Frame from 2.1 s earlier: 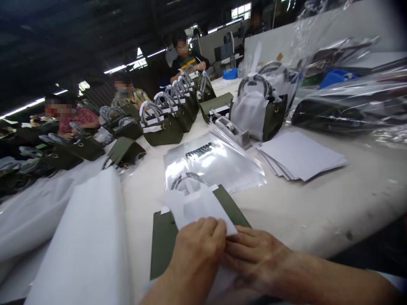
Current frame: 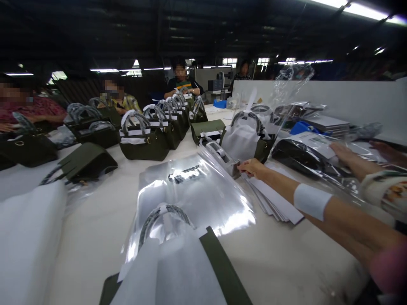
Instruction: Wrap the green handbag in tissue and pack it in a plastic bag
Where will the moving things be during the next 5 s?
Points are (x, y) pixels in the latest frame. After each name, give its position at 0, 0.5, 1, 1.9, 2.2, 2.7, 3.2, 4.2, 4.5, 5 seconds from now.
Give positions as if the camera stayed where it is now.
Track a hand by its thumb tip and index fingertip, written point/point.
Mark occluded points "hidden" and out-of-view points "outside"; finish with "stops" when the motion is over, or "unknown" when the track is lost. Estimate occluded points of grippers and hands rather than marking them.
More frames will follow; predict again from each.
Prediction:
green handbag: (175, 275) (175, 275) (175, 275) (175, 275) (175, 275) outside outside outside stops
white tissue wrap sheet: hidden outside outside outside outside outside (169, 281) outside outside outside
piece of clear tape: (237, 167) outside outside hidden hidden hidden hidden hidden hidden hidden
right hand: (238, 165)/(237, 168) outside outside outside outside/(166, 297) outside/(159, 268) outside/(168, 262) outside outside outside

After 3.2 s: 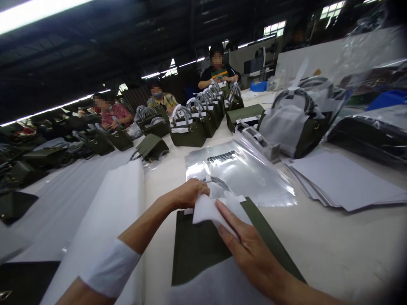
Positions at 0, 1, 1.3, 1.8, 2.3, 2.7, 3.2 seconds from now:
white tissue wrap sheet: (218, 213) (220, 238) (222, 241) (216, 236) (216, 240) stops
left hand: (204, 204)/(205, 204) outside (200, 278)/(199, 276) (196, 257)/(188, 254) (185, 285)/(179, 262) (189, 270)/(180, 274) (190, 253)/(185, 257)
right hand: (221, 228)/(217, 201) (216, 249)/(202, 233) (225, 260)/(206, 245) (201, 271)/(188, 257) (198, 266)/(191, 257) (204, 261)/(190, 253) (203, 280)/(188, 275)

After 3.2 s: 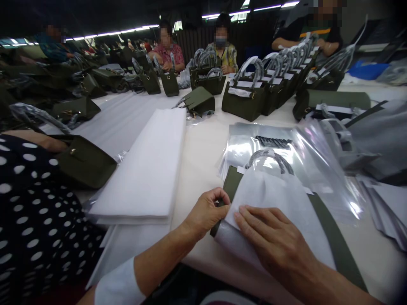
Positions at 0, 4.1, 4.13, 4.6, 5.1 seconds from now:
left hand: (239, 205)/(227, 206) (216, 246)/(230, 224) (217, 246)/(230, 225) (218, 244)/(234, 222) (214, 243)/(238, 227)
right hand: (253, 232)/(236, 221) (257, 216)/(242, 223) (258, 215)/(242, 223) (260, 222)/(243, 226) (263, 227)/(248, 233)

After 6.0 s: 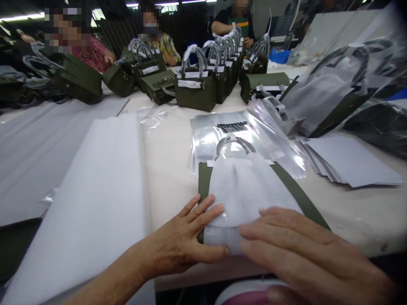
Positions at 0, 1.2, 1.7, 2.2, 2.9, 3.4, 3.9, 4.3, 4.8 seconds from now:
green handbag: (249, 203) (257, 219) (303, 217) (360, 214) (337, 212) (363, 189) (385, 169) stops
white tissue wrap sheet: (245, 197) (251, 211) (296, 207) (353, 203) (334, 202) (362, 178) (386, 157) stops
clear printed plastic bag: (240, 140) (240, 140) (240, 140) (240, 140) (240, 140) (240, 140) (247, 142) (246, 140) (249, 140)
left hand: (199, 242)/(224, 254) (209, 270)/(212, 235) (232, 252)/(243, 243) (292, 199)/(278, 176) (270, 199)/(259, 180) (239, 181)/(239, 169) (228, 176)/(228, 171) (223, 172)/(220, 173) (224, 168)/(222, 169)
right hand: (256, 283)/(231, 251) (236, 135)/(234, 138) unknown

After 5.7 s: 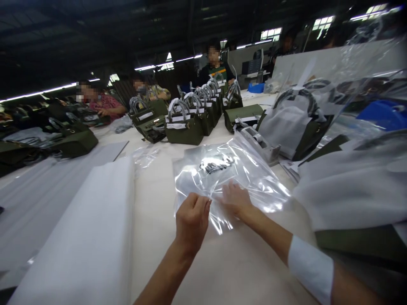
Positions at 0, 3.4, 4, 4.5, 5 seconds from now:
green handbag: (356, 203) hidden (260, 230) (243, 213) (231, 209)
white tissue wrap sheet: (353, 191) hidden (266, 204) (248, 202) (233, 200)
clear printed plastic bag: (223, 182) hidden (189, 251) (194, 217) (230, 191)
left hand: (206, 202)/(207, 205) (234, 199)/(223, 200) (183, 246)/(188, 241) (189, 199)/(187, 197) (203, 200)/(206, 190)

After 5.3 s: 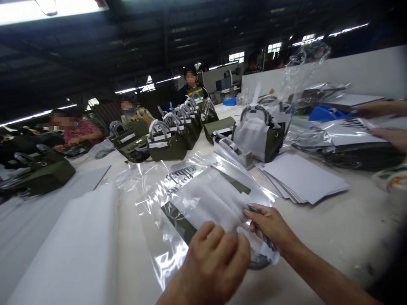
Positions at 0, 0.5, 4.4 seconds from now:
green handbag: (210, 208) (210, 209) (194, 187)
white tissue wrap sheet: (216, 202) (216, 202) (190, 187)
clear printed plastic bag: (188, 212) (187, 205) (194, 185)
white paper sheet: (305, 176) (305, 176) (295, 166)
left hand: (230, 242)/(236, 236) (223, 191)/(225, 191) unknown
right hand: (244, 211)/(243, 213) (239, 212)/(240, 214) (301, 156)/(303, 160)

